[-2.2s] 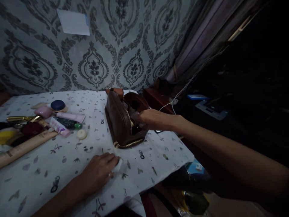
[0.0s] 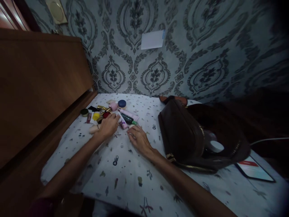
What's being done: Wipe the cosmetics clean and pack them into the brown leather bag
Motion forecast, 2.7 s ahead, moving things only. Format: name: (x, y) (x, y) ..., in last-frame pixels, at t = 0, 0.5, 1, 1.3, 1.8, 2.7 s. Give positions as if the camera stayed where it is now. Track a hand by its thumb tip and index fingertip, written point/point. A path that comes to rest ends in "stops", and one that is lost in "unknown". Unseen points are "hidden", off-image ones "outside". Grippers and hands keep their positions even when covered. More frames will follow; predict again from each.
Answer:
left hand: (117, 123)/(119, 118) (117, 125)/(120, 117) (122, 128)/(126, 124) (125, 130)/(127, 127) (109, 119)/(113, 114) (97, 112)/(95, 115)

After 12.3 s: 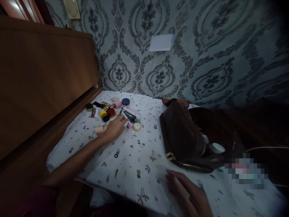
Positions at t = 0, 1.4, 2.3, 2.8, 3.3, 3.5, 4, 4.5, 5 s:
white wipe: hidden hidden (109, 119) (132, 137) (130, 136) (129, 136) (129, 141) (131, 140) (133, 139)
small jar with yellow lid: (103, 114) hidden (115, 120) (138, 142) (137, 139) (135, 139) (134, 141) (137, 137) (141, 134)
left hand: (124, 126)/(129, 123) (109, 119)/(107, 110) (115, 126)/(115, 119) (140, 132)/(136, 134) (130, 128)/(130, 126) (132, 130)/(132, 131) (136, 130)/(134, 135) unknown
right hand: (166, 175)/(160, 170) (127, 137)/(124, 137) (125, 136)/(124, 129) (139, 132)/(132, 132) (131, 143)/(134, 136) (131, 144)/(132, 134) (132, 146)/(134, 136) (132, 142)/(137, 132) (136, 137)/(141, 130)

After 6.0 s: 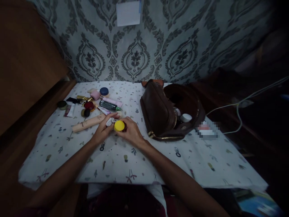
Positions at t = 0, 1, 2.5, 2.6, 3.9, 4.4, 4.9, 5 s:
white wipe: (110, 122) (184, 135) (166, 140) (166, 140) hidden hidden hidden (157, 144)
small jar with yellow lid: (120, 126) (204, 91) hidden hidden (175, 127) stops
left hand: (115, 123)/(117, 113) (168, 127)/(190, 121) (151, 131)/(175, 130) (151, 131)/(174, 130) (153, 130)/(175, 129) (155, 130)/(176, 128) (152, 133)/(174, 130) (145, 135)/(167, 131)
right hand: (117, 130)/(117, 123) (196, 96)/(201, 89) (176, 124)/(175, 125) (176, 123)/(175, 125) (194, 133)/(186, 132) (190, 132)/(186, 129) unknown

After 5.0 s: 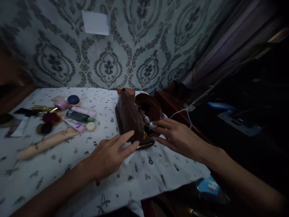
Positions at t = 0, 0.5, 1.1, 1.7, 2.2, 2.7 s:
white wipe: (127, 158) hidden hidden hidden hidden (50, 137)
bottle with dark red cap: (51, 118) (51, 118) (51, 118) (51, 118) (55, 116) (66, 119)
left hand: (115, 149)/(137, 142) (88, 142)/(90, 134) (41, 133)/(48, 127) (71, 129)/(75, 127) (55, 120)/(54, 113) (60, 123)/(63, 113)
right hand: (154, 136)/(152, 134) (97, 157)/(97, 162) (75, 145)/(73, 143) (84, 137)/(83, 135) (82, 138)/(81, 138) (78, 140)/(78, 134)

